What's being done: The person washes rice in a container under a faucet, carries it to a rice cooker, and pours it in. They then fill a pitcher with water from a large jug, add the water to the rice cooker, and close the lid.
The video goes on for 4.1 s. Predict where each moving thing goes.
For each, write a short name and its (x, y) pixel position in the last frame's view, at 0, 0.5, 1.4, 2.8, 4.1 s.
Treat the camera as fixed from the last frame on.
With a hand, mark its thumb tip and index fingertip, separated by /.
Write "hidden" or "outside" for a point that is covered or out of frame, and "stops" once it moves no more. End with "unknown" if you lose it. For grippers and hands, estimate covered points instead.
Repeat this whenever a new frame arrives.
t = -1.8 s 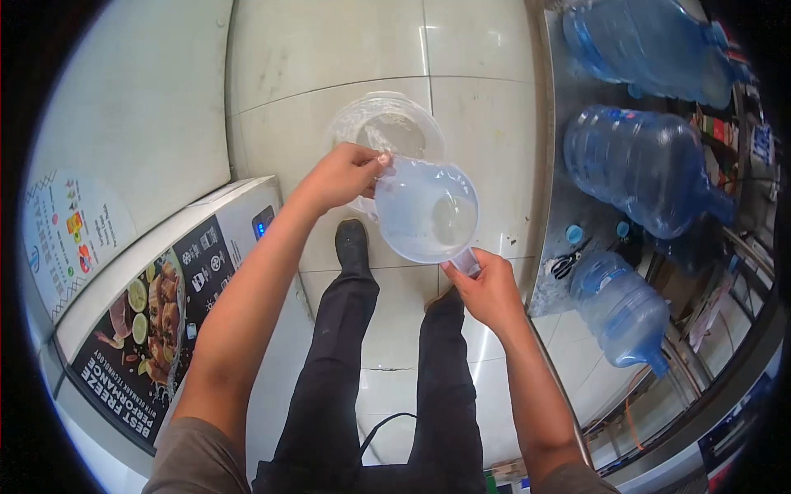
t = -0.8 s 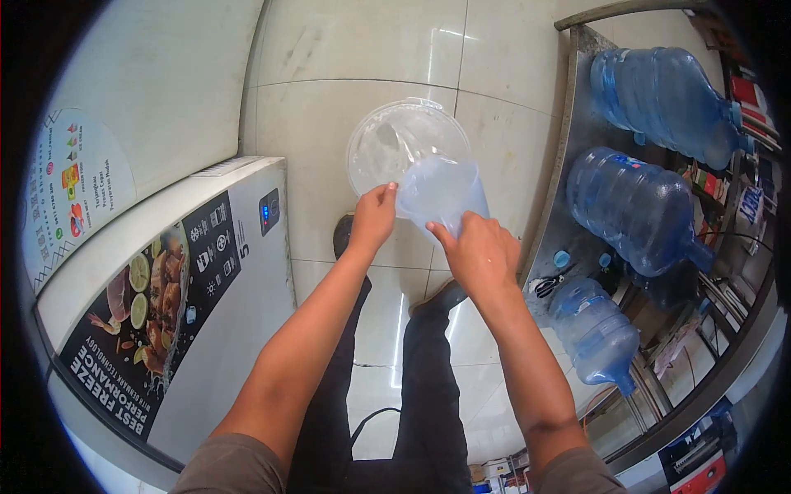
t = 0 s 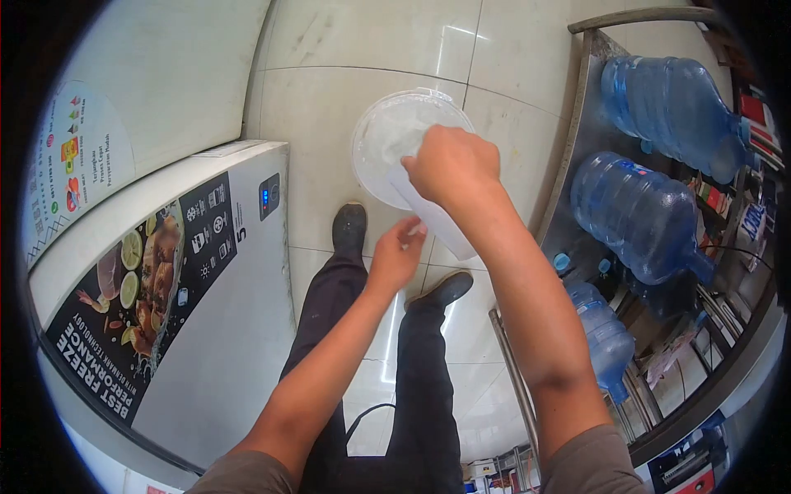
translucent plastic measuring pitcher: (439, 216) (506, 239) (592, 269) (514, 211) (491, 213)
large blue water jug: (639, 219) (639, 219) (639, 219) (459, 362) (461, 317)
left hand: (423, 226)/(417, 216) (384, 355)/(371, 330) (569, 336)/(578, 298) (512, 446)/(522, 430) (516, 270)/(508, 264)
right hand: (408, 159)/(437, 159) (499, 282)/(495, 283) (557, 269)/(558, 278) (495, 246)/(494, 240) (506, 376)/(493, 359)

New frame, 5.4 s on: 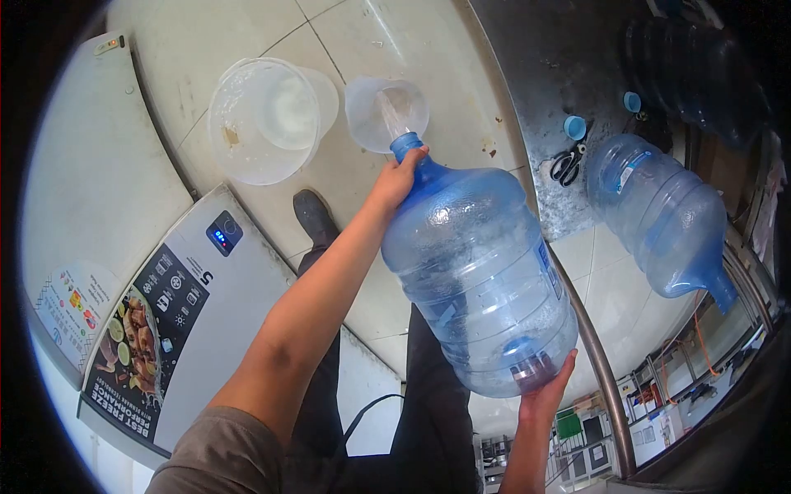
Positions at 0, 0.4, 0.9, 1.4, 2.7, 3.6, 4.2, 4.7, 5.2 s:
left hand: (423, 142)/(423, 165) (429, 138)/(426, 161) (422, 141)/(421, 161) (423, 140)/(418, 160) (414, 134)/(417, 155) (411, 138)/(420, 145) (419, 132)/(423, 150) (405, 127)/(414, 150) (415, 130)/(419, 153)
right hand: (578, 352)/(558, 341) (581, 361)/(559, 350) (583, 370)/(561, 354) (585, 375)/(564, 358) (592, 386)/(578, 365) (601, 391)/(591, 370) (576, 353)/(557, 338) (602, 382)/(589, 360) (602, 386)/(586, 370)

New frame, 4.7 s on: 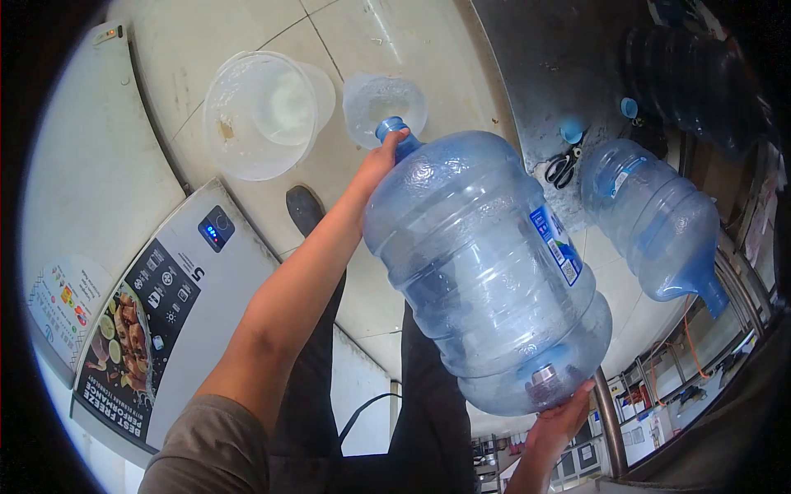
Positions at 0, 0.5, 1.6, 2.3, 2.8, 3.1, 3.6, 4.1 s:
translucent plastic measuring pitcher: (384, 109) (384, 109) (408, 150) (395, 113) (392, 106) (342, 81) hidden hidden
large blue water jug: (486, 268) (486, 278) (636, 97) (179, 135) stops
right hand: (595, 383)/(581, 362) (594, 387)/(578, 371) (383, 160)/(416, 130) (406, 147)/(409, 141) (433, 186)/(439, 139) (384, 273)/(428, 130) unknown

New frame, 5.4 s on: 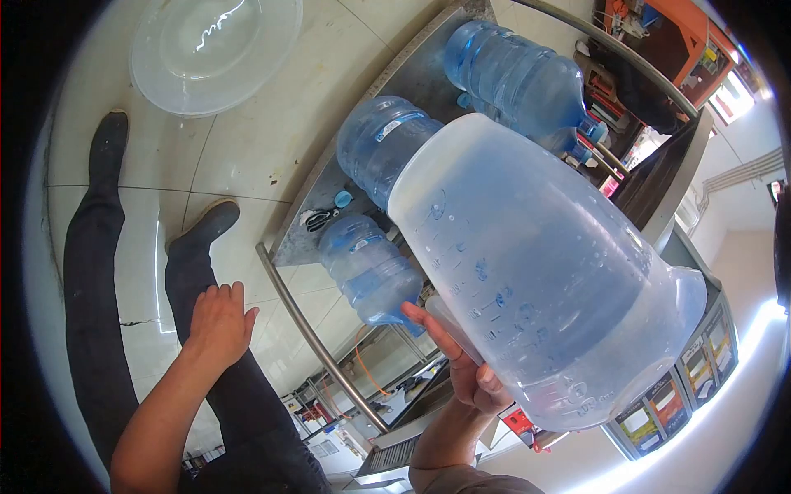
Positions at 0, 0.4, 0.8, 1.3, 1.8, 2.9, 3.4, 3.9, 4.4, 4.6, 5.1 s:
translucent plastic measuring pitcher: hidden (546, 265) (535, 257) (523, 247) (390, 214) (239, 120) (219, 113) (277, 116) (294, 187) (326, 226) (348, 221)
clear plastic bucket: (216, 43) (216, 43) (216, 43) (216, 43) (216, 43) (216, 43) (216, 43) (216, 43) (219, 31) (212, 30) (180, 84)
left hand: (251, 309)/(236, 297) (251, 308)/(237, 297) (251, 306)/(237, 295) (252, 304)/(237, 290) (250, 302)/(232, 293) (246, 303)/(231, 295) (247, 304)/(230, 295) (227, 279)/(209, 267) (157, 41)/(148, 38) (150, 57)/(153, 35) (116, 117)/(118, 84)

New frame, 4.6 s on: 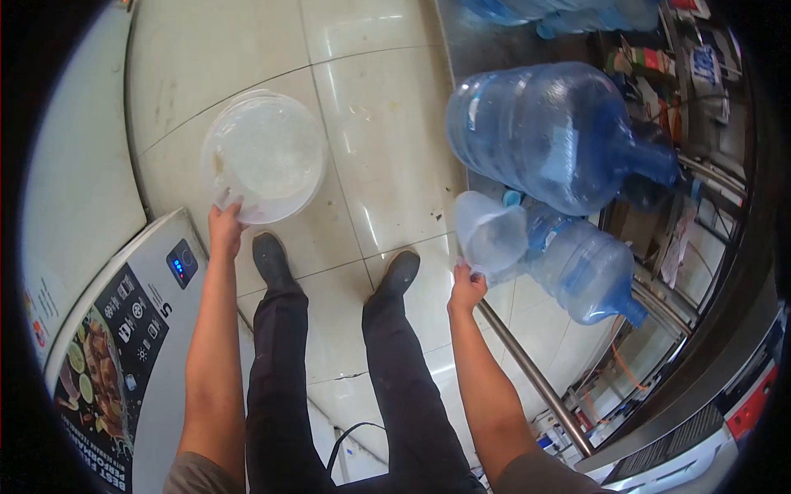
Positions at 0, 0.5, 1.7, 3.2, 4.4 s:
translucent plastic measuring pitcher: (491, 237) (526, 219) hidden hidden hidden
clear plastic bucket: (265, 157) (272, 199) hidden (656, 486) hidden
left hand: (238, 200)/(232, 186) (242, 243)/(232, 224) unknown
right hand: (461, 257)/(465, 253) (488, 224)/(499, 225) outside outside unknown

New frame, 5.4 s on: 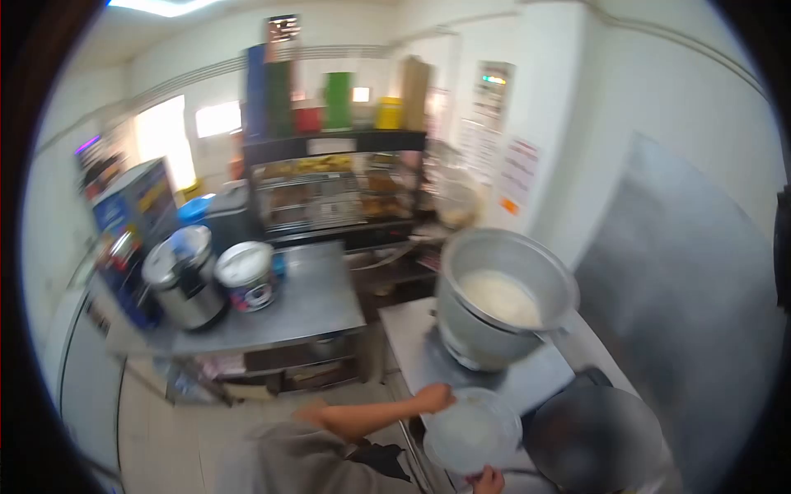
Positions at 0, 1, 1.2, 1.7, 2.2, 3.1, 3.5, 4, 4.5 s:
clear plastic bucket: (472, 430) (458, 437) (459, 440) (505, 450) (543, 355) (549, 290) (564, 257) (543, 230) (495, 207)
left hand: (455, 398)/(448, 393) (436, 488)/(435, 483) outside/(439, 491) outside/(475, 493) (540, 325)/(530, 322) (534, 230)/(532, 244) (529, 209)/(530, 231) (504, 214)/(508, 227) (453, 187)/(461, 186)
right hand: (483, 465)/(479, 469) (449, 453)/(451, 451) (446, 453)/(448, 451) (460, 459)/(460, 455) (538, 357)/(534, 355) (582, 334)/(581, 338) (611, 304)/(614, 311) (582, 218)/(579, 232) (598, 352)/(591, 359)

